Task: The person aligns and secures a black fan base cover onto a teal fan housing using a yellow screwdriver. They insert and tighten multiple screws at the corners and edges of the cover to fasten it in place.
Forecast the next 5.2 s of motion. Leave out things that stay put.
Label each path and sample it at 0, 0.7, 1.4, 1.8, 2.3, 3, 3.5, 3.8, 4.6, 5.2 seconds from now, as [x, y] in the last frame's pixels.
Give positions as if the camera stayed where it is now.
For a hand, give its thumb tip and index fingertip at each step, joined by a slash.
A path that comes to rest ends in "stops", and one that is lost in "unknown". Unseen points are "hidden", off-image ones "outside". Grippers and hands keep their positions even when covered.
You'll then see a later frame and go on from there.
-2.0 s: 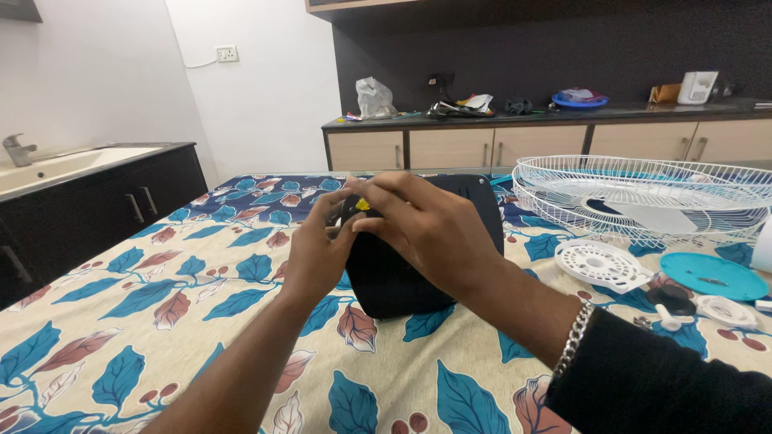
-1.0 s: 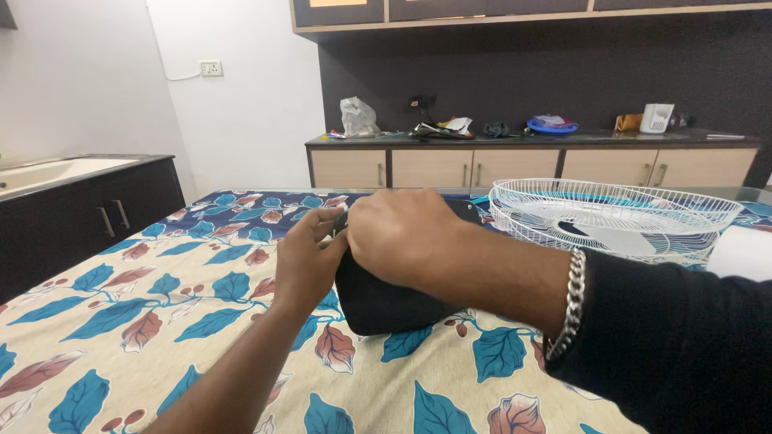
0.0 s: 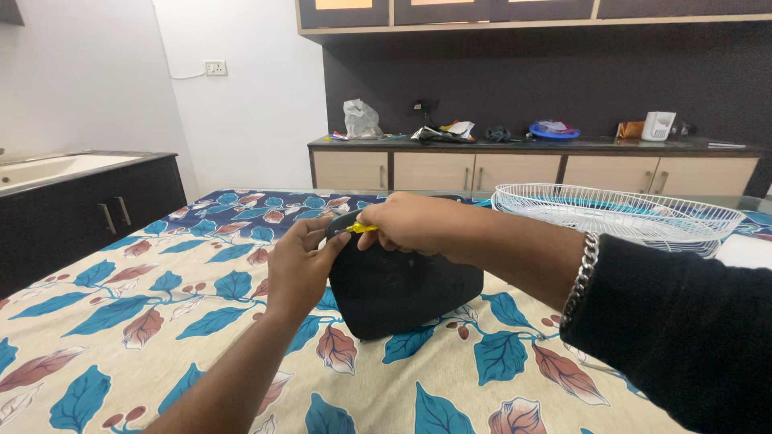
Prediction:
fan base with black cover: [405, 266] [408, 267] [410, 266] [410, 266] [423, 255] [405, 263] [382, 259] [383, 262] [373, 235] [365, 223]
yellow screwdriver: [362, 228] [365, 233] [368, 238] [365, 236] [382, 223] [481, 257] [550, 303] [546, 312] [545, 316] [506, 285]
small silver screw: hidden hidden hidden [352, 231] [366, 217] [350, 219] [317, 218] [319, 220] [296, 211] [289, 212]
left hand: [342, 236]/[328, 223] [350, 232]/[342, 215] [356, 240]/[337, 215] [373, 277]/[346, 209] [394, 266]/[358, 195] [368, 265]/[339, 199] [344, 283]/[323, 272] [346, 295]/[328, 285] [334, 271]/[334, 281] [335, 269]/[335, 268]
right hand: [361, 217]/[366, 252] [376, 255]/[385, 252] [367, 246]/[383, 233] [383, 270]/[396, 252] [382, 221]/[382, 243] [466, 240]/[465, 260] [533, 332]/[534, 320] [541, 342]/[541, 331] [539, 339]/[542, 331] [494, 300]/[494, 307]

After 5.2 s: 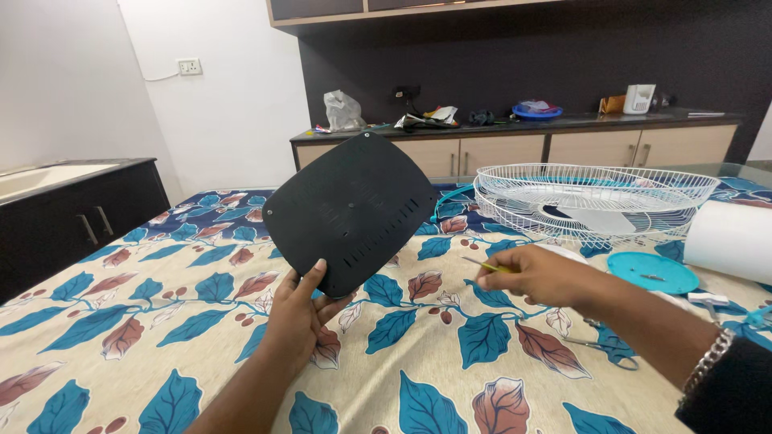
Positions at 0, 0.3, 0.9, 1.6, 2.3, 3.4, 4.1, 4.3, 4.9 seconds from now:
fan base with black cover: [349, 215] [358, 215] [370, 219] [382, 222] [381, 224] [354, 211] [381, 222] [382, 221] [388, 223]
yellow screwdriver: [493, 268] [423, 275] [383, 283] [378, 285] [382, 277] [443, 302] [405, 316] [406, 316] [369, 280]
small silver screw: [269, 209] [276, 212] [289, 210] [306, 206] [305, 205] [273, 206] [305, 204] [306, 201] [315, 200]
small silver screw: hidden hidden hidden hidden hidden [338, 281] [356, 292] [357, 291] hidden
left hand: [320, 263]/[322, 262] [328, 265]/[329, 258] [337, 271]/[334, 264] [346, 272]/[340, 265] [343, 273]/[335, 264] [355, 292]/[314, 236] [364, 302]/[340, 248] [367, 302]/[342, 248] [371, 302]/[348, 249]
right hand: [482, 284]/[483, 291] [399, 285]/[400, 295] [362, 293]/[361, 298] [359, 293]/[359, 300] [355, 298]/[376, 296] [415, 290]/[406, 283] [379, 318]/[383, 308] [381, 318]/[385, 307] [355, 297]/[357, 262]

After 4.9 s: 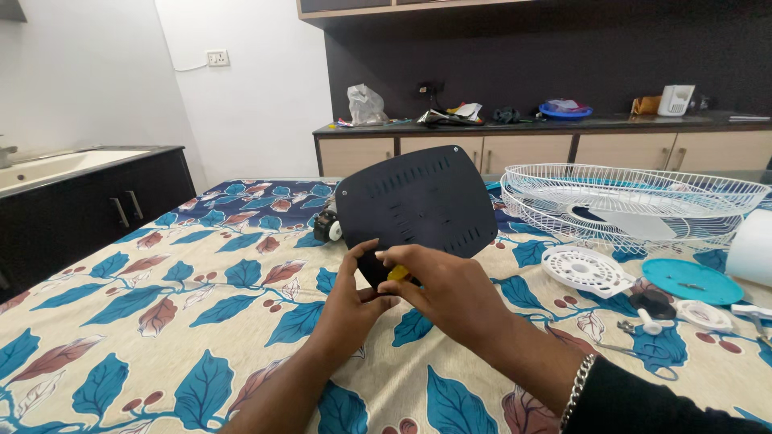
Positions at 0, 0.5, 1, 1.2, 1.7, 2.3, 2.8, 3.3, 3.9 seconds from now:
yellow screwdriver: [397, 274] [387, 275] [377, 277] [378, 278] [380, 278] [382, 278] [395, 275] [384, 278] [382, 278]
small silver screw: [344, 192] [331, 192] [327, 193] [329, 193] stops
right hand: [383, 289]/[386, 254] [386, 287]/[368, 262] [390, 288]/[361, 256] [375, 291]/[359, 270] [371, 288]/[361, 268] [390, 288]/[379, 268] [406, 281]/[386, 251] [405, 288]/[373, 253] [398, 288]/[370, 255]

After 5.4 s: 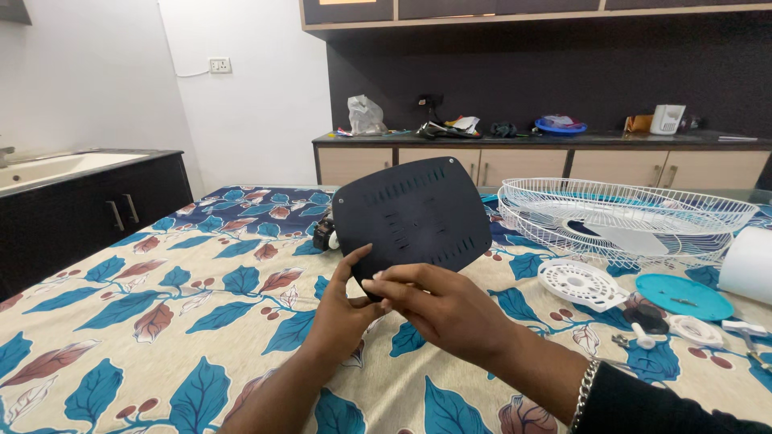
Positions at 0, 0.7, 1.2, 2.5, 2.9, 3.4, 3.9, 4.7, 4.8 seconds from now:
fan base with black cover: [411, 227] [411, 231] [406, 225] [396, 254] [402, 252] [395, 254] [388, 249] [385, 257] [389, 259]
yellow screwdriver: hidden [388, 301] [387, 297] [561, 321] [552, 291] [505, 298] [500, 309] [494, 305] [495, 301]
small silver screw: hidden hidden [372, 292] hidden hidden [341, 307] [338, 307] [343, 328] [342, 327]
left hand: [389, 306]/[368, 249] [385, 309]/[369, 252] [383, 305]/[364, 249] [356, 283]/[325, 261] [438, 254]/[425, 203] [424, 210]/[381, 198] [409, 200]/[366, 193] [403, 195]/[354, 213] [408, 197]/[357, 216]
right hand: [392, 312]/[372, 284] [393, 313]/[380, 290] [386, 312]/[388, 291] [552, 342]/[553, 332] [528, 307]/[532, 302] [485, 309]/[488, 299] [483, 321]/[481, 309] [480, 315]/[483, 308] [478, 313]/[481, 301]

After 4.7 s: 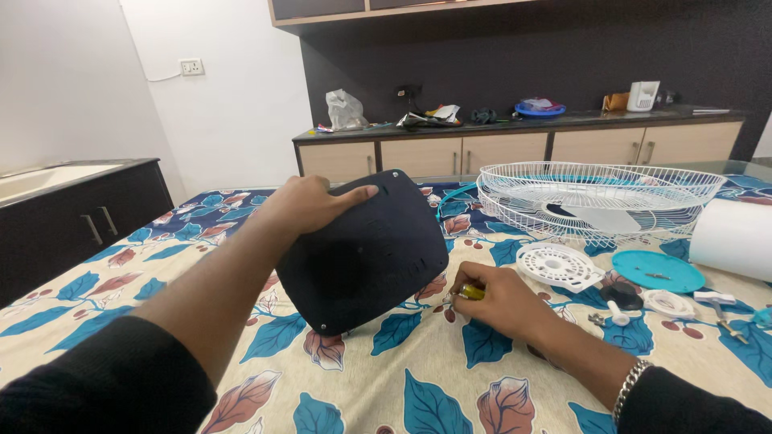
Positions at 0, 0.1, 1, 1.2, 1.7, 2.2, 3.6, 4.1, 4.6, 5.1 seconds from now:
fan base with black cover: [362, 252] [366, 254] [359, 249] [360, 249] [365, 251] [367, 252] [365, 251] [363, 252] [348, 244] [347, 252]
yellow screwdriver: [472, 292] [473, 287] [484, 256] [477, 257] [473, 253] [467, 254] [468, 255] [467, 260] [459, 257] [449, 263]
small silver screw: hidden hidden [445, 262] [439, 264] hidden hidden hidden hidden [426, 234] [421, 240]
left hand: [374, 189]/[328, 210] [379, 191]/[331, 213] [360, 185]/[324, 212] [358, 185]/[326, 215] [367, 186]/[329, 213] [372, 188]/[332, 209] [370, 187]/[331, 208] [364, 190]/[329, 209] [331, 184]/[305, 203] [410, 251]/[427, 202]
right hand: [458, 303]/[462, 296] [457, 301]/[460, 289] [459, 258]/[451, 261] [454, 262]/[447, 266] [454, 261]/[447, 260] [446, 262]/[445, 263] [448, 260]/[441, 264] [443, 262]/[447, 257] [431, 253]/[430, 246] [415, 258]/[421, 248]

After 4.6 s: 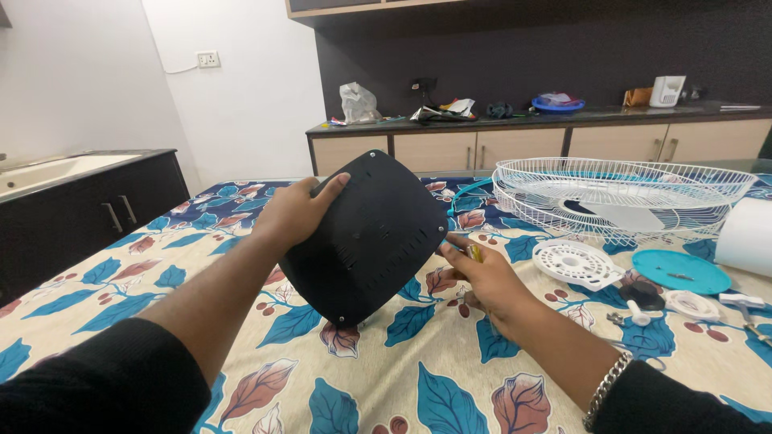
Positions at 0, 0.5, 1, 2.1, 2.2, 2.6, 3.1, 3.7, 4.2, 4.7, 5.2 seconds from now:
yellow screwdriver: [474, 253] [464, 259] [467, 258] [489, 289] [488, 292] [480, 276] [468, 278] [463, 253] hidden hidden hidden
small silver screw: [341, 318] [338, 324] [338, 322] [333, 320] [332, 323] [333, 323] [335, 324] [329, 320] stops
small silver screw: [440, 229] [436, 235] [440, 237] [448, 249] [447, 249] [446, 250] hidden hidden hidden hidden hidden
left hand: [346, 176]/[319, 196] [425, 246]/[443, 197] [429, 245]/[437, 216] [438, 261]/[445, 225] [439, 260]/[445, 226] [440, 261]/[443, 225] [441, 261]/[444, 228] [441, 266]/[444, 229] [435, 262]/[445, 234] stops
right hand: [446, 248]/[444, 241] [430, 252]/[435, 243] [433, 257]/[442, 243] [466, 284]/[479, 273] [464, 286]/[477, 276] [457, 279]/[459, 259] [445, 282]/[452, 258] [459, 268]/[459, 232] [451, 297]/[428, 257] [452, 293]/[431, 259] [450, 290]/[432, 261]

